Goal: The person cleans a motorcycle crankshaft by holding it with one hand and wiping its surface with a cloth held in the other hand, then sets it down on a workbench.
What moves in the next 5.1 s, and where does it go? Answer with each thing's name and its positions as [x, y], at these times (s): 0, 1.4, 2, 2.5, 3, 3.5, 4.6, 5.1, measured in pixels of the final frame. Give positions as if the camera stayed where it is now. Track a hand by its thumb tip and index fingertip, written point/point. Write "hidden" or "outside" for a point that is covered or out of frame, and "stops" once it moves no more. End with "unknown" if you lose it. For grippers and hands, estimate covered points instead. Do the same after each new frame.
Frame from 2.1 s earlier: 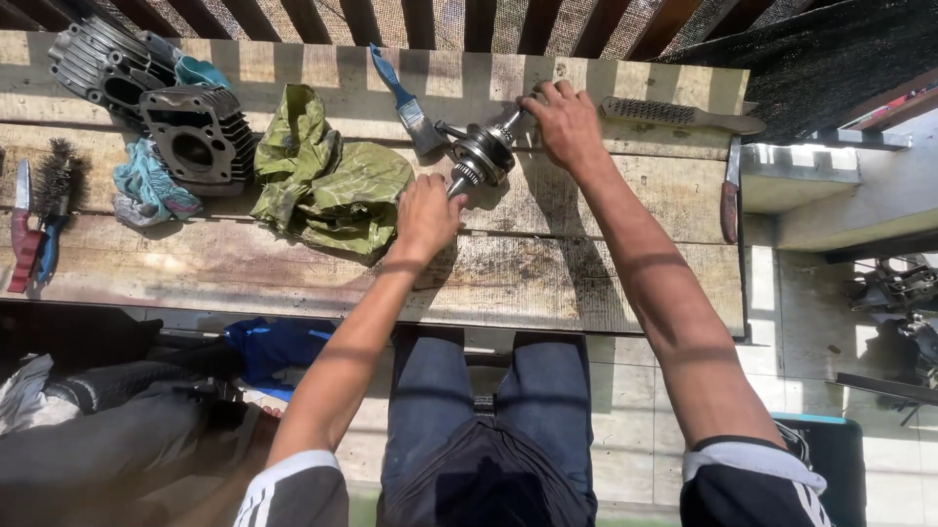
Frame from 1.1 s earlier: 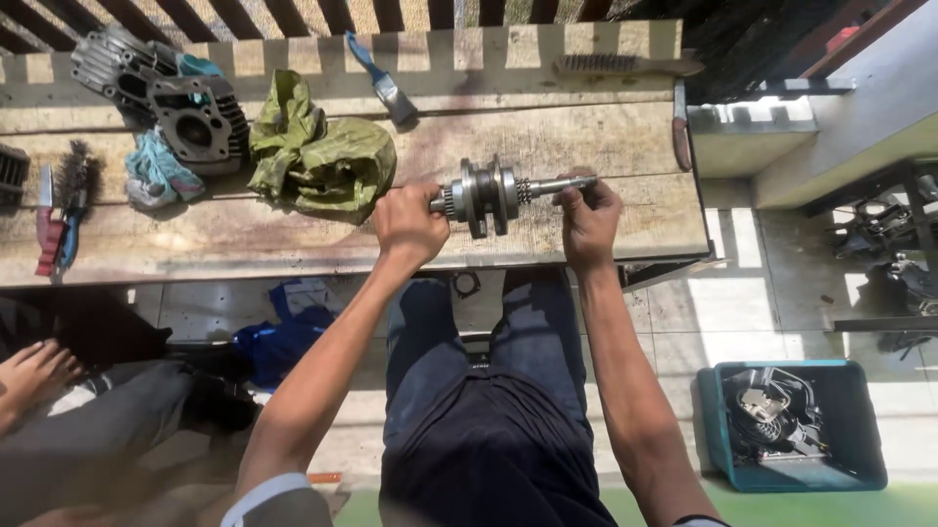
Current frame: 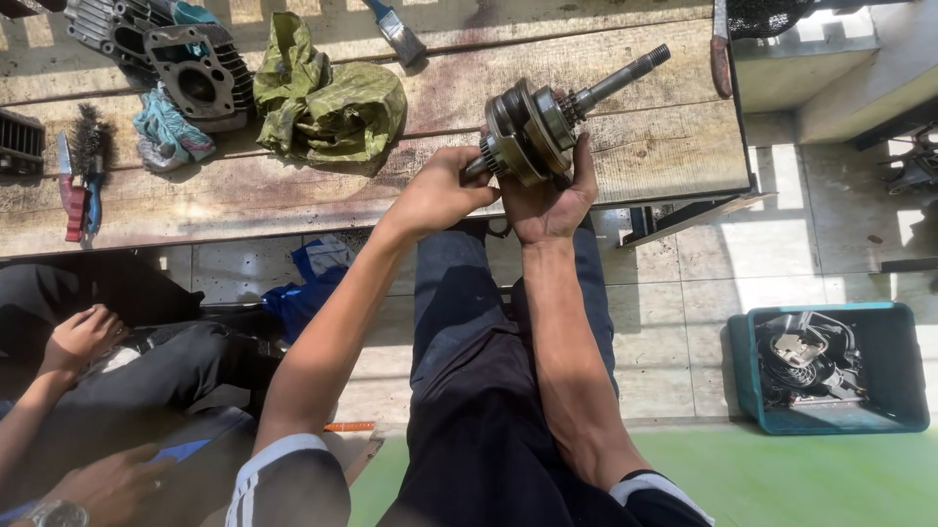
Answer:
steel motorcycle crankshaft: [528, 133] [544, 152] [515, 115] [527, 154] [561, 166] [550, 167] [537, 166] [522, 172]
left hand: [493, 197]/[482, 190] [465, 298]/[452, 261] [459, 296]/[447, 262] [450, 296]/[438, 261] [455, 301]/[446, 265] [473, 308]/[469, 270] [473, 302]/[467, 266] [456, 283]/[454, 266]
right hand: [591, 139]/[546, 105] [598, 166]/[557, 111] [572, 126]/[528, 76] [578, 157]/[543, 117] [612, 170]/[575, 120] [603, 175]/[555, 118] [589, 169]/[544, 127] [565, 170]/[528, 148]

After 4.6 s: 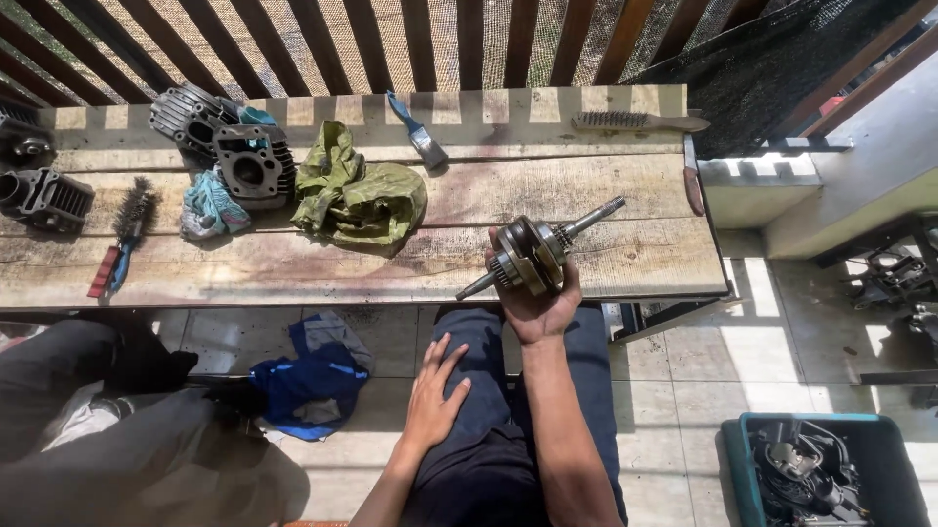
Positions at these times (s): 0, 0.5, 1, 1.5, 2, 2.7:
left hand: [468, 382]/[464, 347] [454, 362]/[452, 346] [566, 196]/[560, 204] [541, 198]/[557, 205] [536, 201]/[552, 212] [592, 154]/[578, 183]
right hand: [575, 260]/[536, 225] [555, 263]/[522, 243] [549, 265]/[525, 250] [528, 255]/[555, 226] [532, 263]/[554, 227] [435, 286]/[450, 266]

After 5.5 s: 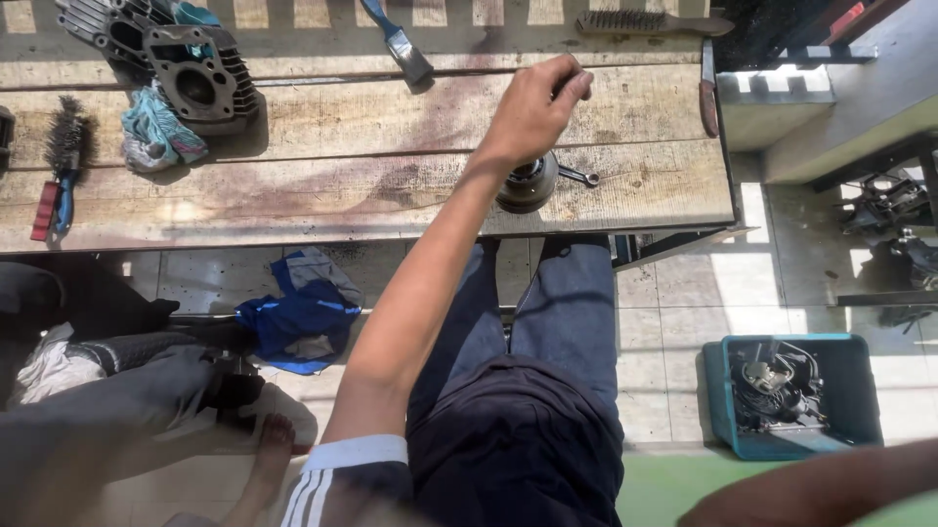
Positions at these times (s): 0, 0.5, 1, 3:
steel motorcycle crankshaft: [528, 173] [521, 169] [542, 158] [519, 75]
olive green cloth: hidden [634, 366] [650, 345] hidden
left hand: [591, 71]/[589, 87] [586, 71]/[583, 88] [572, 78]/[561, 104] [565, 86]/[567, 92]

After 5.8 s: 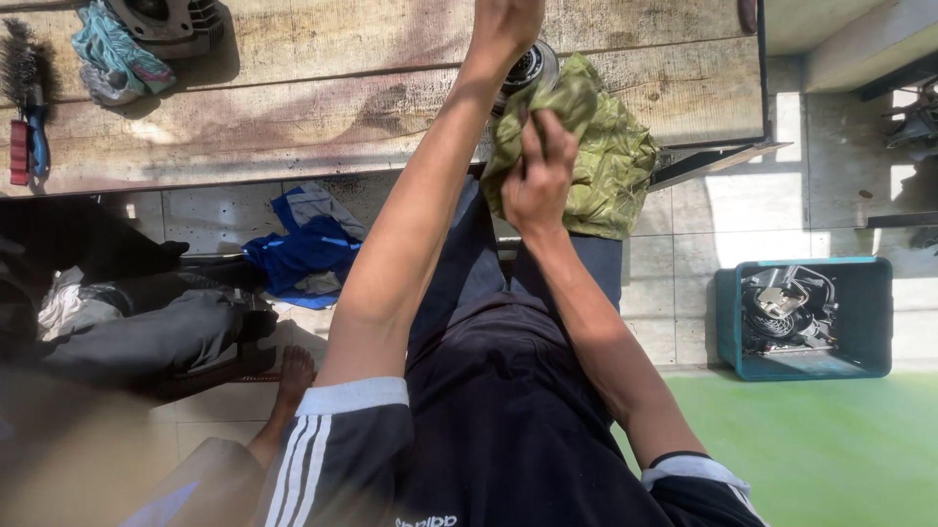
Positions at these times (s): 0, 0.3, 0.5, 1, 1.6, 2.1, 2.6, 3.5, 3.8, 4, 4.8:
steel motorcycle crankshaft: [529, 67] [542, 72] [542, 69] [527, 73] [504, 80] [525, 90] [529, 100] [538, 92] [522, 95] [520, 93] [497, 85]
olive green cloth: [583, 154] [574, 150] [574, 150] [672, 160] [586, 154] [589, 133] [593, 94] [581, 176] [566, 166] [591, 126] [558, 153]
left hand: outside/[535, 5] outside/[565, 4] outside unknown
right hand: [532, 144]/[534, 107] [444, 129]/[450, 74] [466, 138]/[470, 106] [755, 145]/[747, 124] [514, 94]/[530, 72] [588, 67]/[587, 56] [608, 16]/[592, 22] [509, 156]/[493, 120] [594, 114]/[589, 97] [611, 56]/[599, 41] [497, 116]/[500, 53]

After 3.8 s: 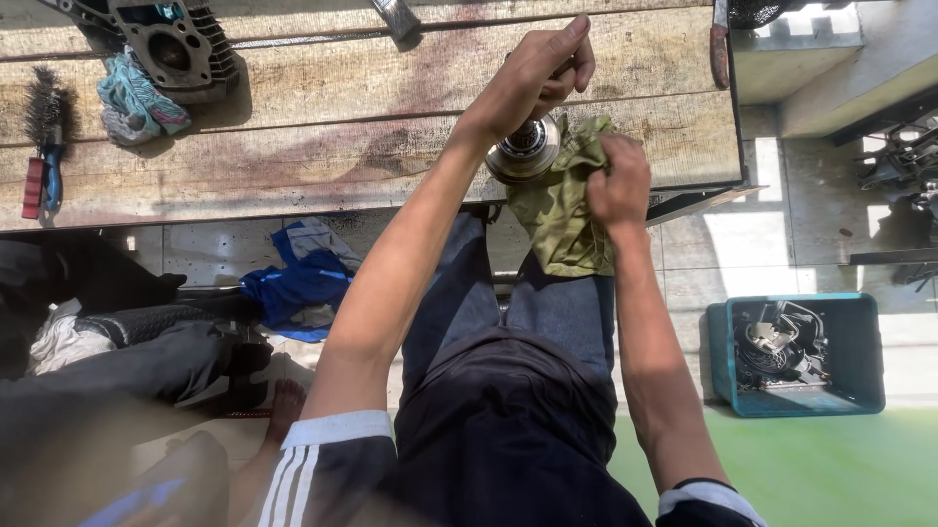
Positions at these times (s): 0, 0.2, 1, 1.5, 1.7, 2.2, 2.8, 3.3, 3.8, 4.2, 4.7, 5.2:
steel motorcycle crankshaft: [525, 143] [523, 142] [502, 135] [506, 128] [487, 128] [506, 126] [537, 131] [541, 121] [531, 127] [538, 129] [541, 137] [537, 140]
olive green cloth: [566, 205] [589, 170] [558, 194] [562, 193] [560, 198] [566, 190] [570, 203] [590, 188] [565, 199] [575, 197] [566, 201] [573, 192]
left hand: [574, 36]/[572, 91] [568, 34]/[574, 89] [522, 25]/[545, 71] [525, 31]/[548, 78] [483, 33]/[510, 76] [503, 6]/[531, 51] [583, 13]/[603, 61] [571, 21]/[592, 61] [577, 28]/[588, 80] [570, 36]/[588, 82] [578, 37]/[592, 86] [569, 45]/[588, 86]
right hand: [591, 158]/[586, 143] [605, 108]/[593, 96] [501, 161]/[503, 104] [487, 157]/[494, 111] [466, 155]/[475, 122] [546, 174]/[558, 160] [505, 135]/[537, 95] [517, 97]/[538, 93] [513, 158]/[531, 118] [542, 167]/[553, 126] [584, 180]/[587, 158] [547, 113]/[548, 116]

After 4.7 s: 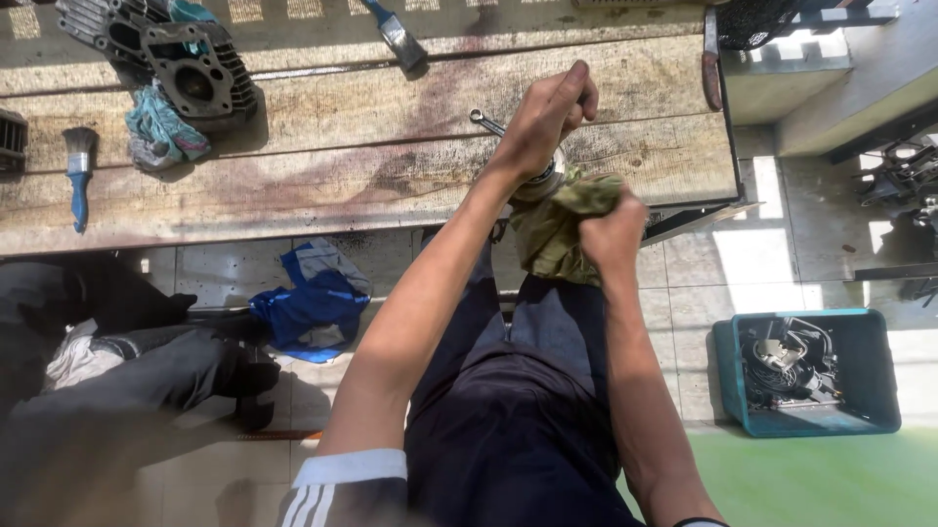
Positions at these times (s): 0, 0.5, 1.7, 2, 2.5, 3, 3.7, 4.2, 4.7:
steel motorcycle crankshaft: [538, 168] [534, 171] [539, 176] [538, 158] [527, 162] [514, 159] [522, 165] [520, 164] [518, 174]
olive green cloth: [564, 227] [571, 219] [561, 233] [561, 213] [591, 214] [589, 237] [619, 199] [581, 226] [591, 224]
left hand: [571, 76]/[586, 120] [562, 85]/[582, 120] [564, 97]/[566, 144] [567, 78]/[567, 126] [543, 101]/[550, 116] [513, 62]/[507, 100] [559, 69]/[538, 107] [547, 62]/[538, 104] [539, 71]/[531, 112]
right hand: [581, 207]/[584, 186] [544, 144]/[545, 147] [555, 161]/[551, 160] [564, 165]/[553, 151] [563, 168]/[559, 147] [501, 230]/[521, 197] [634, 183]/[638, 140] [558, 207]/[549, 158] [619, 224]/[616, 202]

